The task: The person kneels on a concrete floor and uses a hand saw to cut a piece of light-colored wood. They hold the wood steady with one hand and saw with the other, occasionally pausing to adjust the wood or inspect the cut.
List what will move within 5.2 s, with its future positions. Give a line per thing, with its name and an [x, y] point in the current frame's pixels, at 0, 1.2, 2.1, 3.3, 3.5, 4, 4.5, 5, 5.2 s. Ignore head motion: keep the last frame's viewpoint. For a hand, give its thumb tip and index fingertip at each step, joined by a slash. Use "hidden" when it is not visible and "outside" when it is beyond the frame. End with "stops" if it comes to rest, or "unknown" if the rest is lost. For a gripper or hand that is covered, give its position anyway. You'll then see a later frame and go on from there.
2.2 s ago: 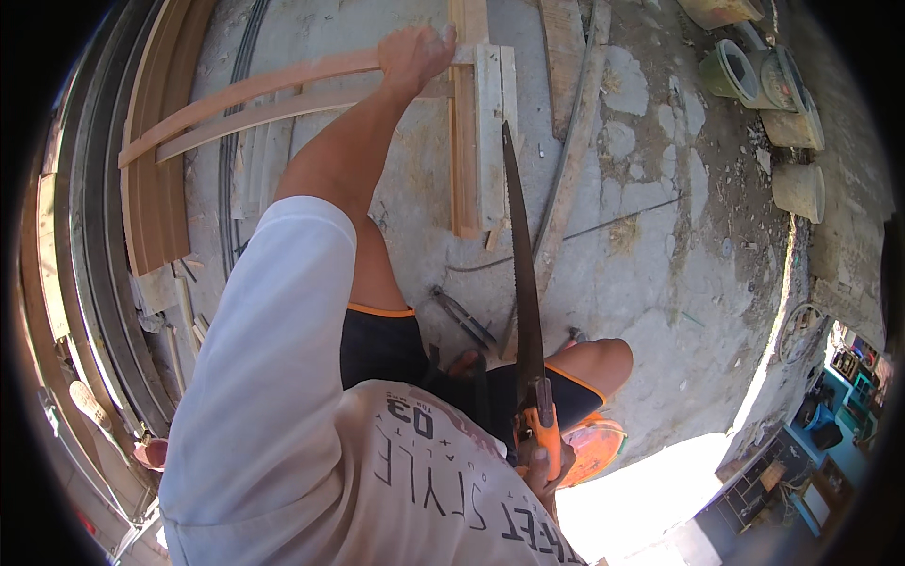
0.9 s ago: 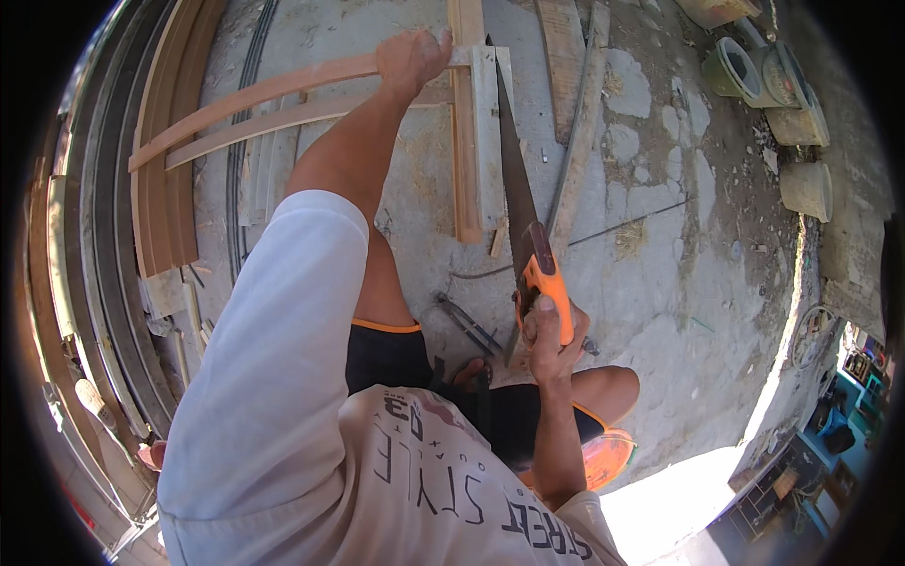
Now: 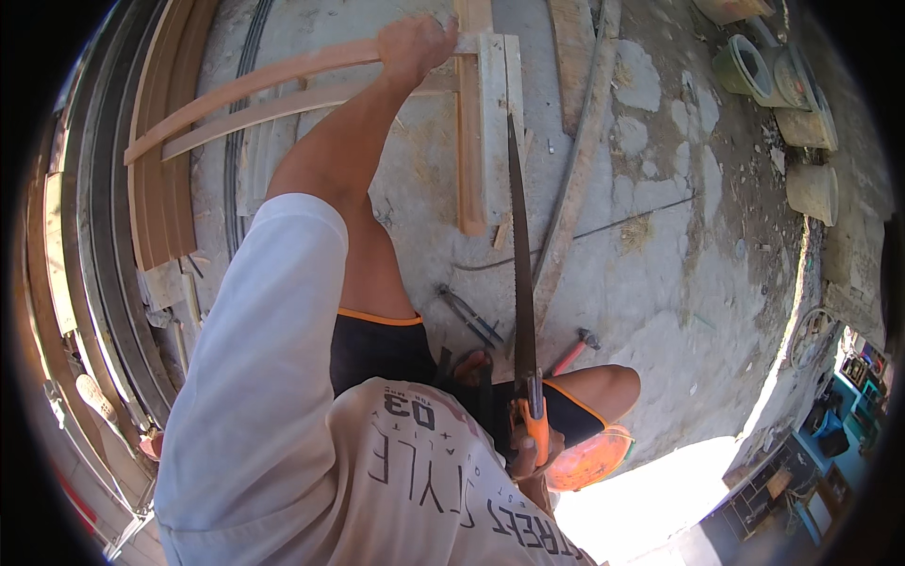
hand saw with orange handle: [525, 318] [543, 338] [531, 253] [524, 298] [528, 292] [524, 293] [524, 228] [535, 230] [533, 272]
right hand: [529, 413]/[520, 396] [559, 443]/[541, 444] [540, 338]/[530, 351] [533, 396]/[522, 398] [535, 376]/[527, 372] [527, 384]/[518, 383] [524, 307]/[521, 307] [551, 316]/[538, 319] [544, 374]/[536, 374]

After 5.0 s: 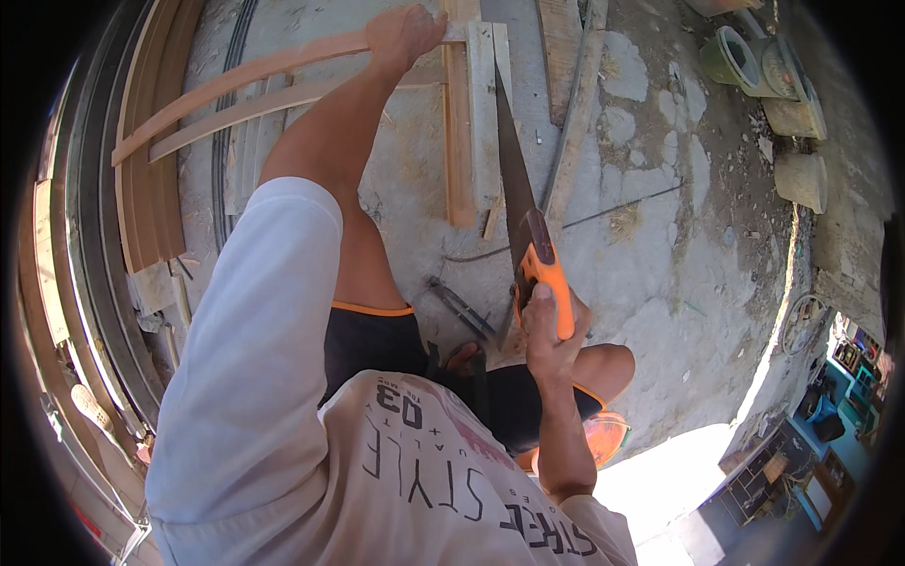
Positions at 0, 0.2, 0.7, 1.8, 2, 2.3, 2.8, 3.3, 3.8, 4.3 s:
hand saw with orange handle: [523, 219] [523, 262] [524, 237] [519, 259] [521, 324] [514, 257] [512, 254] [509, 241] [535, 274] [540, 307]
right hand: [543, 304]/[529, 308] [538, 362]/[530, 363] [547, 330]/[538, 337] [534, 369]/[526, 378] [535, 422]/[525, 418] [529, 360]/[519, 370] [515, 356]/[506, 354] [518, 333]/[510, 344] [554, 370]/[542, 371] [564, 403]/[546, 399]

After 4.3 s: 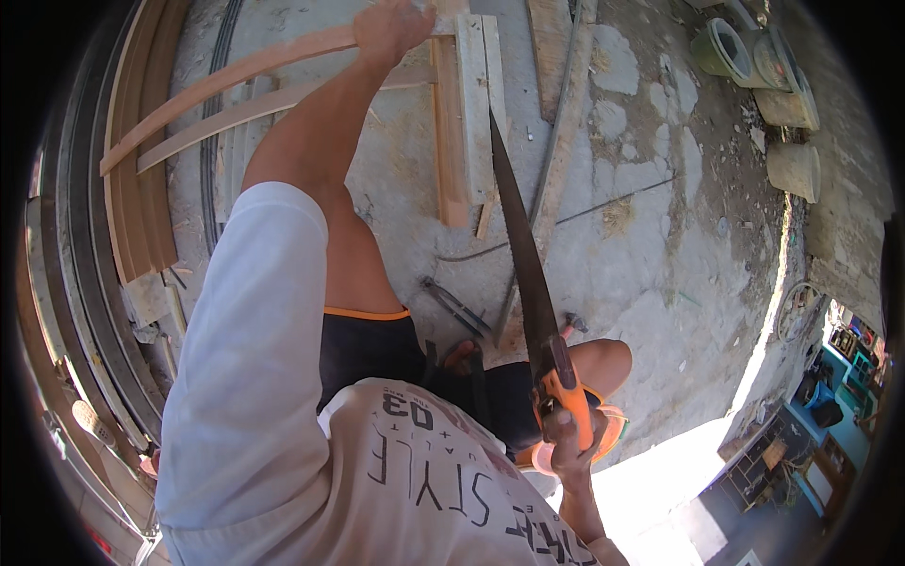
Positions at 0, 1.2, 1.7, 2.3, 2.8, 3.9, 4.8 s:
hand saw with orange handle: [536, 304] [510, 225] [504, 252] [499, 247] [482, 260] [492, 299] [486, 237]
left hand: [421, 11]/[400, 22] [416, 7]/[390, 20] [418, 5]/[391, 18] [413, 3]/[384, 13] outside/[372, 8] [396, 2]/[364, 13] outside/[369, 3]
right hand: [564, 400]/[545, 395] [518, 330]/[512, 336] [515, 358]/[504, 357] [508, 351]/[502, 353] [487, 357]/[489, 353] [503, 404]/[502, 389] [482, 348]/[486, 343]

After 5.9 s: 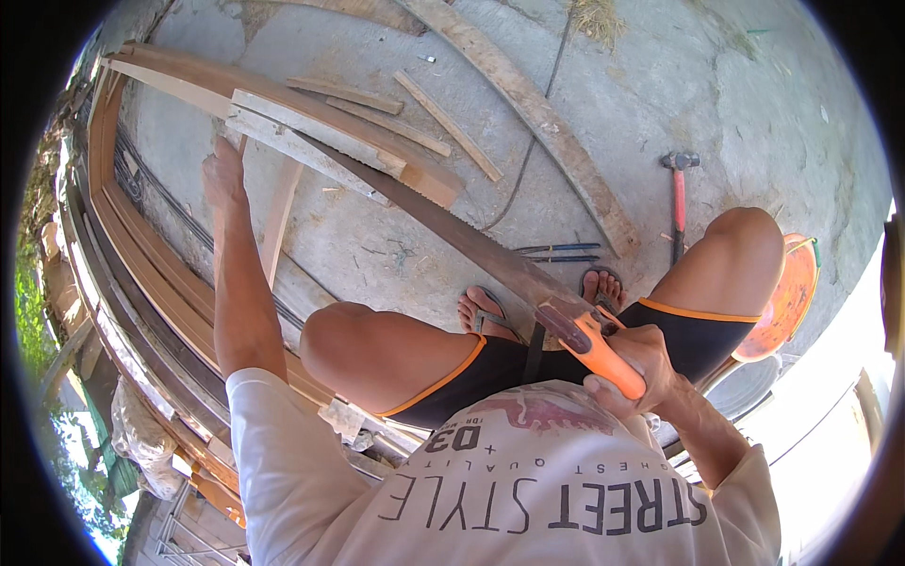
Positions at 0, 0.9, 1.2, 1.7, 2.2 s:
hand saw with orange handle: [495, 260] [434, 216] [462, 225] [459, 224] [445, 213]
right hand: [581, 376]/[590, 362] [518, 327]/[536, 315] [552, 336]/[563, 321] [550, 335]/[564, 323] [542, 324]/[558, 313]

